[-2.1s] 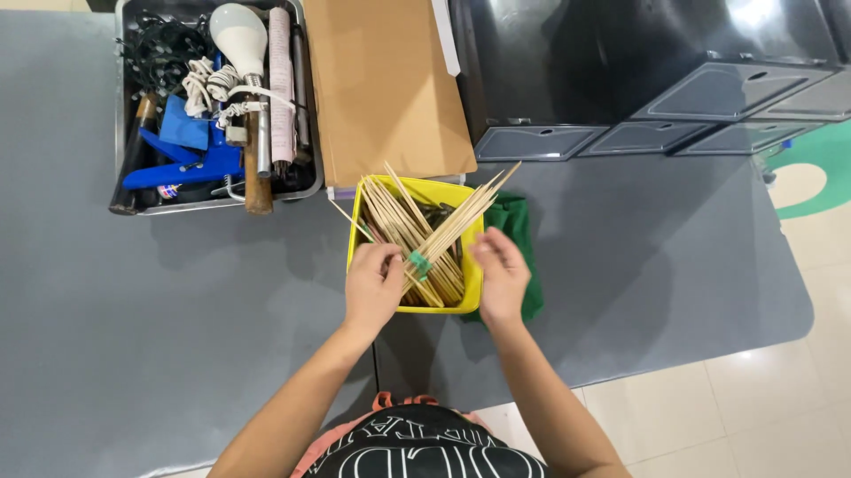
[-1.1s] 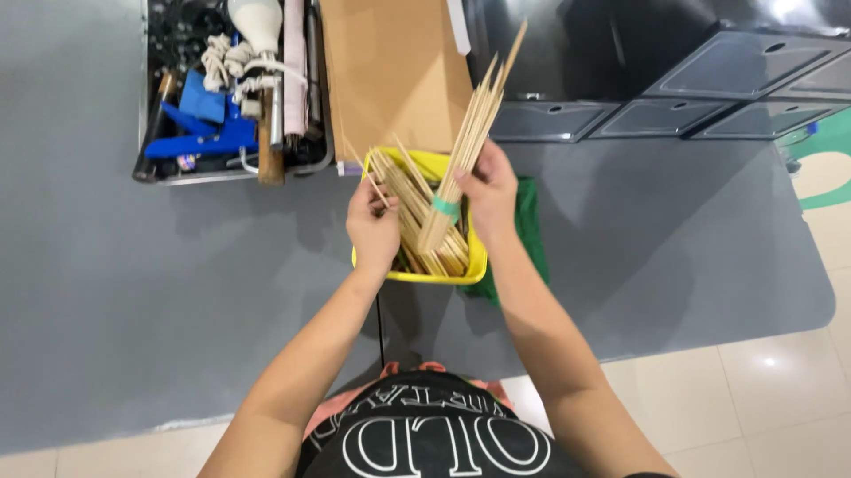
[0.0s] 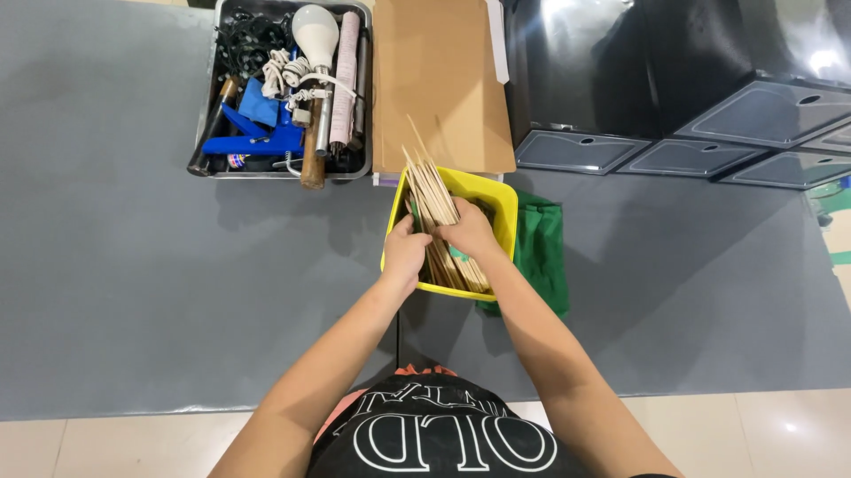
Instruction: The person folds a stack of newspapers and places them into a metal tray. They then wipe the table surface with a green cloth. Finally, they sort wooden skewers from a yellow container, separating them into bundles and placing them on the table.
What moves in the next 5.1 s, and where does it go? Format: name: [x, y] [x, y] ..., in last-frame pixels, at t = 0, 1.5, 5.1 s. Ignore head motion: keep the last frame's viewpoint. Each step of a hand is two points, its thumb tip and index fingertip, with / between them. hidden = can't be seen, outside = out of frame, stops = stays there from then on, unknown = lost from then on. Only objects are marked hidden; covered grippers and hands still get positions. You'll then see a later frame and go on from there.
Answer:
yellow plastic container: [449, 234] [393, 318] [393, 207]
skewer bundle with green band: [444, 223] [366, 314] [364, 248]
left hand: [429, 239]/[427, 213] [395, 367]/[375, 356] unknown
right hand: [436, 232]/[443, 203] [398, 350]/[398, 319] [420, 238]/[424, 234]

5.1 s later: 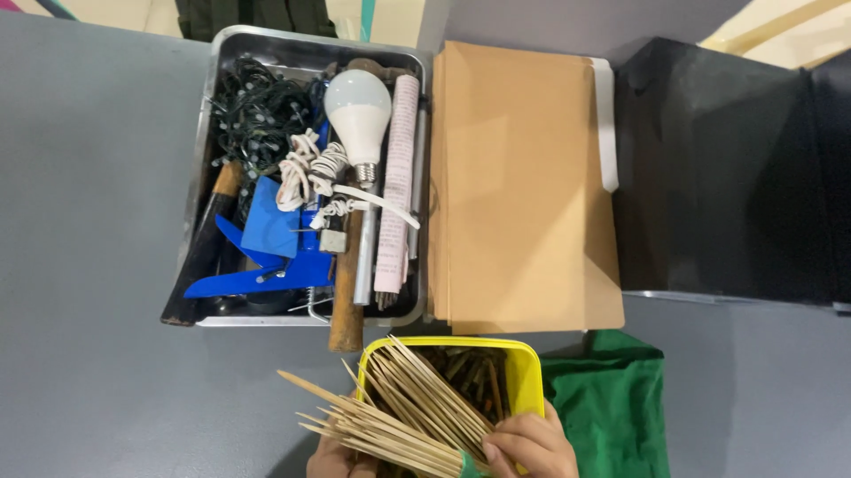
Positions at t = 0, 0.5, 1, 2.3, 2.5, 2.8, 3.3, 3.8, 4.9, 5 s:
yellow plastic container: [449, 412] [441, 414] [437, 382] [396, 375] [392, 372] [396, 373] [398, 373] [404, 369] [428, 386] [431, 396]
skewer bundle with green band: [395, 439] [414, 466] [410, 468] [594, 457] [520, 449] [504, 444] [497, 470] outside [490, 440] [490, 440]
bunch of loose wooden skewers: [428, 398] [428, 398] [428, 398] [428, 398] [428, 398] [428, 398] [428, 398] [428, 398] [418, 429] [421, 431]
right hand: [484, 444]/[492, 439] [484, 458]/[487, 447] [482, 451]/[484, 439] [580, 446]/[563, 417] [507, 453]/[508, 416] [486, 454]/[527, 409] [487, 465]/[518, 418] [487, 439]/[497, 402] [381, 411]/[392, 364] [390, 401]/[397, 359]

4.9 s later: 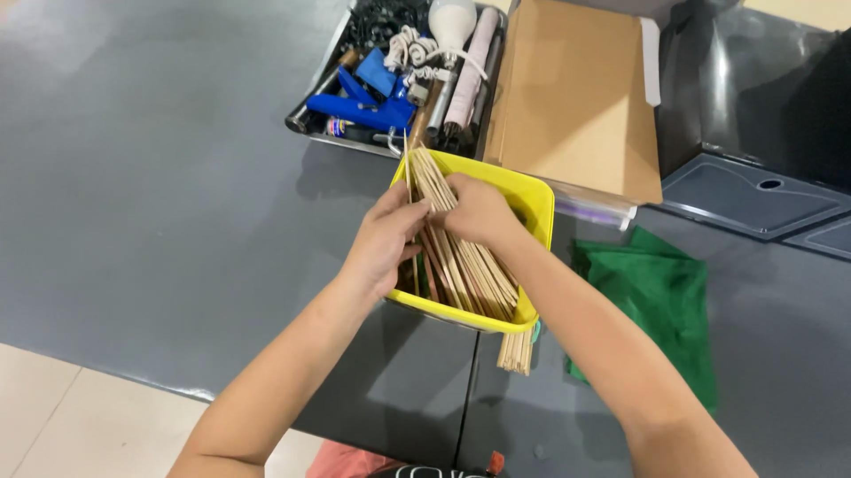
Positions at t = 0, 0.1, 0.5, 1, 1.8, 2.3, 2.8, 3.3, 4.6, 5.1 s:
yellow plastic container: [468, 243] [470, 249] [461, 250] [409, 233] stops
bunch of loose wooden skewers: [459, 246] [461, 248] [448, 255] [396, 239] [401, 240] [401, 240] [401, 240] [401, 240] [427, 223] [425, 225]
green cloth: [649, 312] [649, 312] [649, 312] [649, 312] [621, 319] [714, 319] [743, 339] [786, 354] stops
left hand: [423, 206]/[425, 186] [426, 212]/[423, 185] [412, 212]/[413, 222] [363, 193]/[367, 190] [578, 306]/[577, 259] [701, 347]/[707, 307] [745, 372]/[762, 333] [665, 219]/[673, 205] [388, 202]/[392, 187] [397, 223]/[393, 206]
right hand: [432, 221]/[445, 194] [440, 218]/[450, 195] [405, 237]/[433, 201] [364, 209]/[389, 166] [581, 280]/[592, 248] [695, 319]/[715, 296] [753, 344]/[777, 326] [644, 205]/[653, 177] [401, 181]/[399, 177] [372, 165]/[377, 160]

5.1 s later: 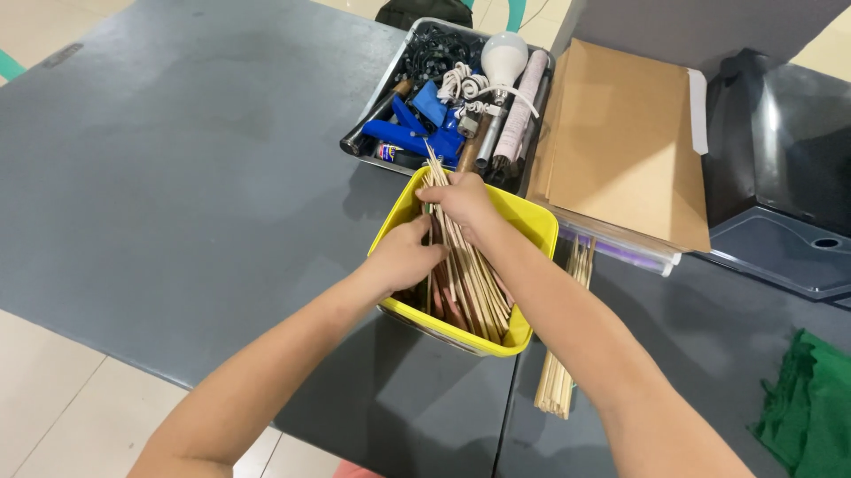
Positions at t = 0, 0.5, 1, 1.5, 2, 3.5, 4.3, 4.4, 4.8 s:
bunch of loose wooden skewers: [465, 252] [493, 237] [499, 234] [500, 236] [498, 222] [463, 251] [484, 250] [490, 249] [496, 244]
left hand: [444, 248]/[439, 232] [449, 235]/[432, 197] [464, 241]/[462, 229] [461, 232]/[457, 200] [508, 240]/[487, 206] [442, 213]/[445, 215] [451, 178]/[464, 190] [460, 188]/[468, 183] [493, 238]/[470, 163]
right hand: [420, 192]/[424, 188] [476, 165]/[477, 159] [492, 155]/[489, 141] [495, 178]/[489, 160] [493, 152]/[491, 131] [453, 229]/[455, 215] [458, 189]/[456, 181] [472, 186]/[467, 179] [485, 185]/[477, 179]

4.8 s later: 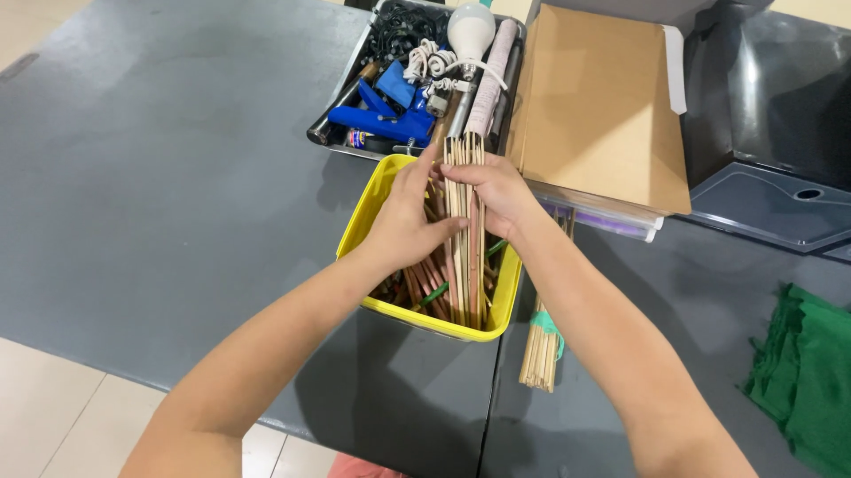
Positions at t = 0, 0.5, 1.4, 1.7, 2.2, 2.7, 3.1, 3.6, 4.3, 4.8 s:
bunch of loose wooden skewers: [464, 228] [467, 211] [468, 114] [463, 138] [452, 95] [487, 56] [428, 65] [480, 74] [598, 300] [575, 285]
left hand: [460, 222]/[428, 146] [453, 205]/[412, 132] [485, 168]/[491, 147] [477, 198]/[471, 157] [470, 176]/[464, 159] [494, 130]/[492, 111] [467, 102]/[466, 100] [539, 112]/[528, 110] [624, 329]/[613, 311] [600, 388]/[597, 320]
right hand: [447, 168]/[439, 162] [448, 138]/[443, 135] [454, 36]/[453, 28] [437, 121]/[432, 107] [425, 92]/[416, 92] outside/[469, 5] [452, 121]/[475, 70] [564, 145]/[493, 129] [592, 271]/[588, 258] [560, 275]/[564, 269]

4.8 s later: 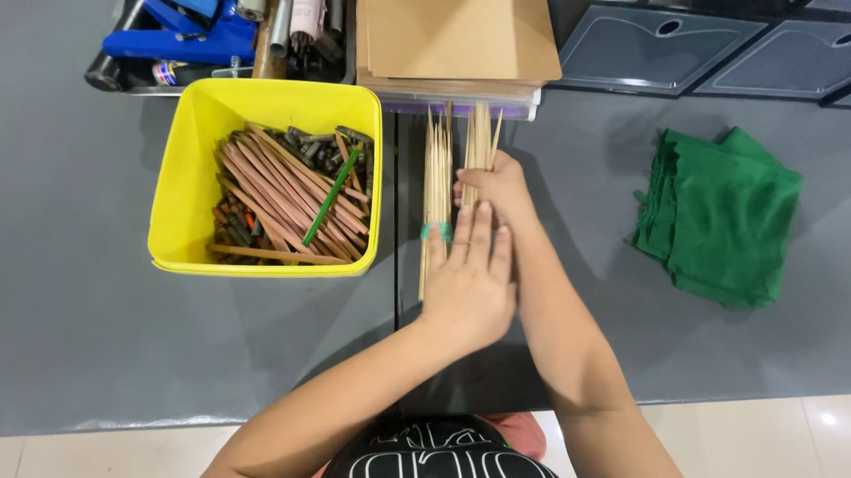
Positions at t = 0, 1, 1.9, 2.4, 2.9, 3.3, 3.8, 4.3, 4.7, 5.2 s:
skewer bundle with green band: [436, 202] [456, 209] [555, 105] [538, 119] [535, 140] [542, 171] [563, 157] [575, 163] [571, 172] [571, 187]
bunch of loose wooden skewers: [476, 179] [475, 201] [541, 99] [538, 106] [534, 125] [553, 151] [564, 138] [564, 151] [558, 158] [574, 167]
left hand: [512, 286]/[499, 216] [457, 212]/[423, 170] [506, 200]/[486, 113] [502, 217]/[498, 127] [529, 195]/[502, 120] [522, 214]/[493, 111] [525, 215]/[493, 122] [531, 219]/[508, 140] [530, 221]/[499, 133] [540, 228]/[535, 172]
right hand: [462, 171]/[467, 163] [473, 173]/[473, 157] [534, 147]/[553, 95] [505, 159]/[555, 113] [484, 205]/[587, 101] [532, 165]/[569, 109] [497, 169]/[539, 120] [508, 170]/[537, 137] [513, 185]/[533, 135] [521, 190]/[548, 145]

